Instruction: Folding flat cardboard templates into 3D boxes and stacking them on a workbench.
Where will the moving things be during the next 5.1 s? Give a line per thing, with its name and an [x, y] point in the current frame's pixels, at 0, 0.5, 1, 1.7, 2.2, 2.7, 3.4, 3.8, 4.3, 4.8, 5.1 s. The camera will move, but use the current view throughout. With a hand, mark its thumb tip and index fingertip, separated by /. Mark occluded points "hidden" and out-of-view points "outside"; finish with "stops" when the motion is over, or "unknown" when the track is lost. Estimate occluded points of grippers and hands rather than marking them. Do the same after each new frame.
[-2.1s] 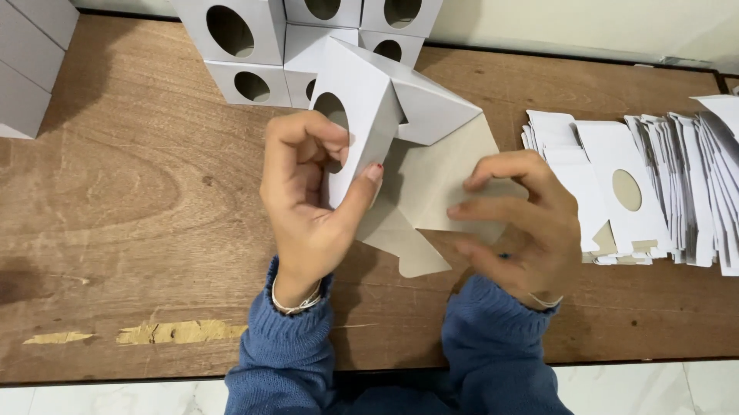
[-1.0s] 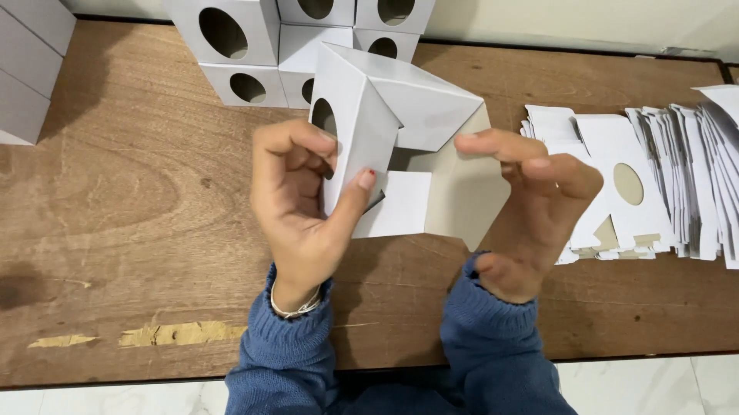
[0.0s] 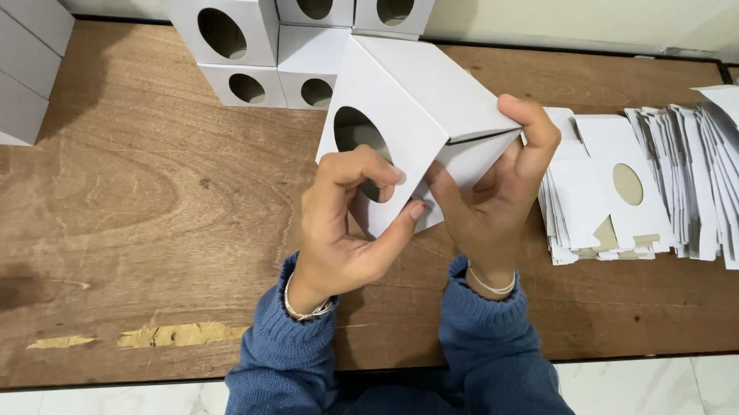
white cardboard box with oval window: [410, 127] [409, 121] [392, 76] [316, 30] [309, 38] stops
white cardboard box with oval window: [606, 187] [606, 187] [606, 187] [606, 187] [606, 187] [606, 187] [612, 174] [637, 155] [464, 143] [427, 118] [449, 115]
left hand: [417, 198]/[387, 176] [398, 192]/[365, 109] [392, 161]/[370, 83] [326, 101]/[301, 58] [341, 97]/[319, 59] [523, 161]/[520, 141] [558, 197]/[549, 179] [590, 206]/[590, 114] [413, 141]/[357, 105] [312, 119]/[316, 135] [346, 117]/[345, 141]
right hand: [430, 160]/[502, 105] [472, 172]/[500, 116] [422, 131]/[477, 72] [348, 68]/[360, 47] [362, 67]/[370, 44] [573, 119]/[592, 100] [599, 166]/[636, 160] [620, 175]/[713, 96] [515, 146]/[533, 138] [526, 127]/[532, 120] [551, 110]/[563, 86]

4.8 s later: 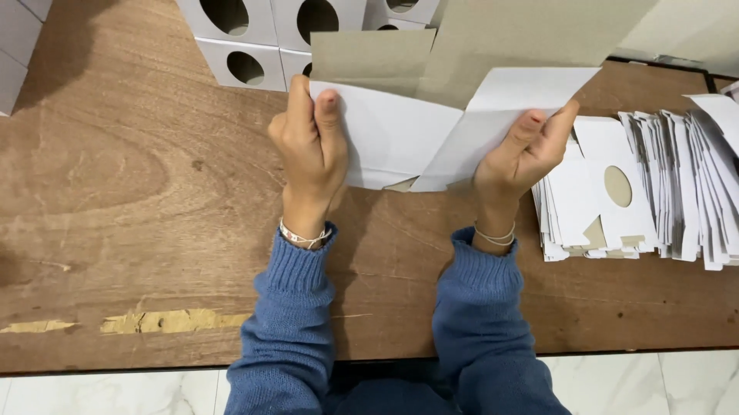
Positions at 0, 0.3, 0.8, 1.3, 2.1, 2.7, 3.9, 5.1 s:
white cardboard box with oval window: [445, 104] [465, 103] [505, 142] [497, 153] [464, 174] [452, 192] [426, 184] [430, 183]
left hand: [329, 97]/[328, 116] [363, 98]/[358, 124] [440, 154]/[420, 63] [434, 207]/[446, 127] [435, 219]/[437, 155] [429, 191]/[424, 106] [435, 192]/[437, 138] [424, 183]/[431, 134]
right hand: [540, 120]/[543, 113] [562, 105]/[574, 82] [599, 132]/[570, 92] [574, 213]/[539, 127] [579, 138]/[655, 97] [520, 193]/[524, 166] [464, 179]/[461, 157] [457, 222]/[479, 158]

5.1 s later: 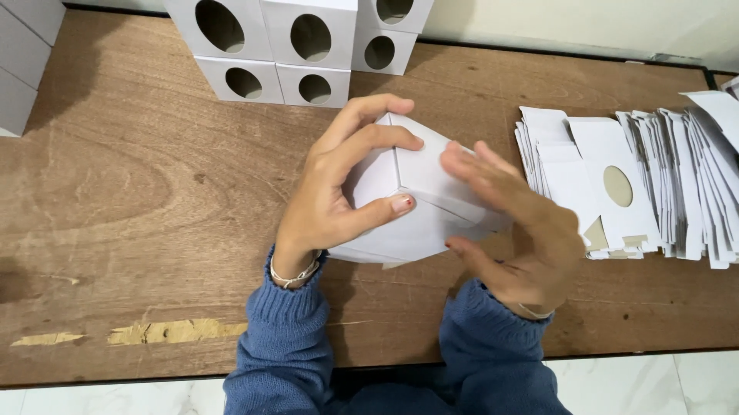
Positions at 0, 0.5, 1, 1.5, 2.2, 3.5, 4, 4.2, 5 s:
white cardboard box with oval window: [416, 194] [412, 199] [425, 195] [426, 196] [478, 188] [462, 99] [434, 99] [392, 102] [376, 98]
left hand: [411, 194]/[416, 146] [373, 190]/[396, 142] [412, 199]/[429, 158] [419, 203]/[430, 143] [404, 188]/[393, 87] [377, 140]/[394, 121] [392, 127]/[372, 144] [350, 107]/[345, 123] [338, 136]/[323, 81]
right hand: [445, 231]/[463, 168] [503, 240]/[477, 199] [462, 241]/[461, 196] [449, 236]/[466, 156] [599, 121]/[542, 82] [516, 122]/[497, 94] [491, 133]/[481, 184] [448, 137]/[438, 158] [407, 146]/[412, 148]

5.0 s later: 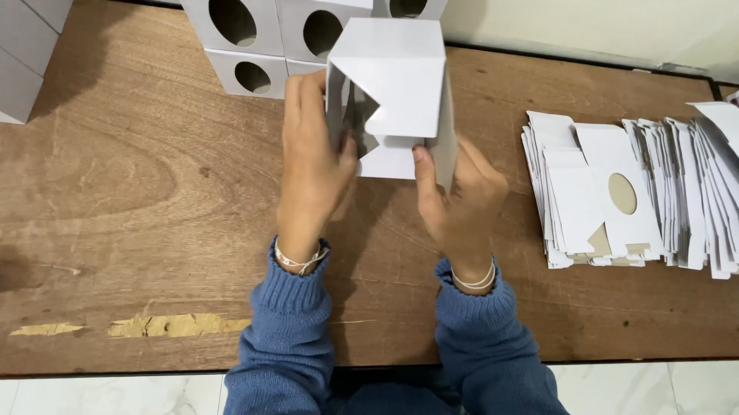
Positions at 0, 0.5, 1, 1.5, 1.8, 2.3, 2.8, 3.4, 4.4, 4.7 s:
white cardboard box with oval window: [390, 98] [415, 115] [413, 116] [381, 99] [374, 100] [386, 104] [409, 124] [451, 133] [423, 122] [465, 116]
left hand: [350, 135]/[338, 79] [388, 133]/[369, 142] [402, 132]/[380, 149] [416, 141]/[378, 166] [417, 145]/[384, 170] [426, 150]/[398, 176] [410, 157]/[382, 174] [441, 185]/[406, 191] [436, 189]/[422, 185] [441, 156]/[454, 138]
right hand: [420, 147]/[425, 150] [431, 142]/[451, 119] [434, 142]/[488, 110] [466, 173]/[424, 119] [450, 169]/[421, 120] [457, 172]/[433, 128] [508, 199]/[493, 161] [478, 189]/[556, 103] [492, 156]/[525, 86] [495, 146]/[541, 86]

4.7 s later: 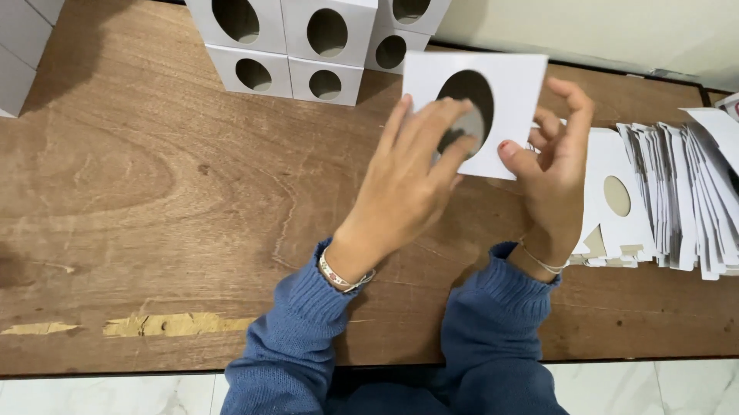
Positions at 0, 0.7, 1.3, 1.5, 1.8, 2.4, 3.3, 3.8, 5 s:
white cardboard box with oval window: [471, 115] outside outside outside outside stops
white cardboard box with oval window: [605, 196] [605, 196] [605, 196] [605, 196] [605, 196] [605, 196] [599, 182] [620, 136] [473, 114]
left hand: [447, 155]/[460, 137] [334, 40]/outside [353, 57]/outside [354, 58]/outside [357, 67]/[341, 5] [485, 116]/[476, 66] [562, 189]/[549, 169] [572, 126]/[579, 93] [374, 98]/[371, 122]
right hand: [500, 145]/[547, 87] [384, 9]/outside outside [376, 1]/outside [379, 2]/outside [491, 81]/[503, 52] [587, 177]/[624, 171] [602, 150]/[694, 103] [568, 108]/[532, 140]

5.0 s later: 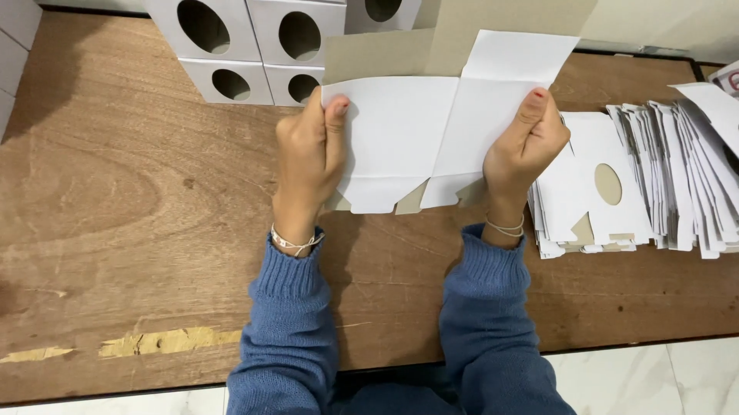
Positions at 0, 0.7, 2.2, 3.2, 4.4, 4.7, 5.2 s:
white cardboard box with oval window: [445, 110] [472, 153] [454, 187] [434, 181] [434, 176] [440, 152] [463, 152]
left hand: [341, 101]/[342, 125] [426, 229]/[424, 112] [423, 220]/[429, 150] [444, 202]/[432, 118] [364, 100]/[380, 100] [352, 110]/[370, 64] [415, 195]/[393, 65]
right hand: [544, 96]/[512, 131] [560, 174]/[519, 94] [574, 204]/[542, 169] [451, 200]/[451, 151] [486, 266]/[523, 98] [483, 216]/[528, 73] [510, 188]/[524, 71]

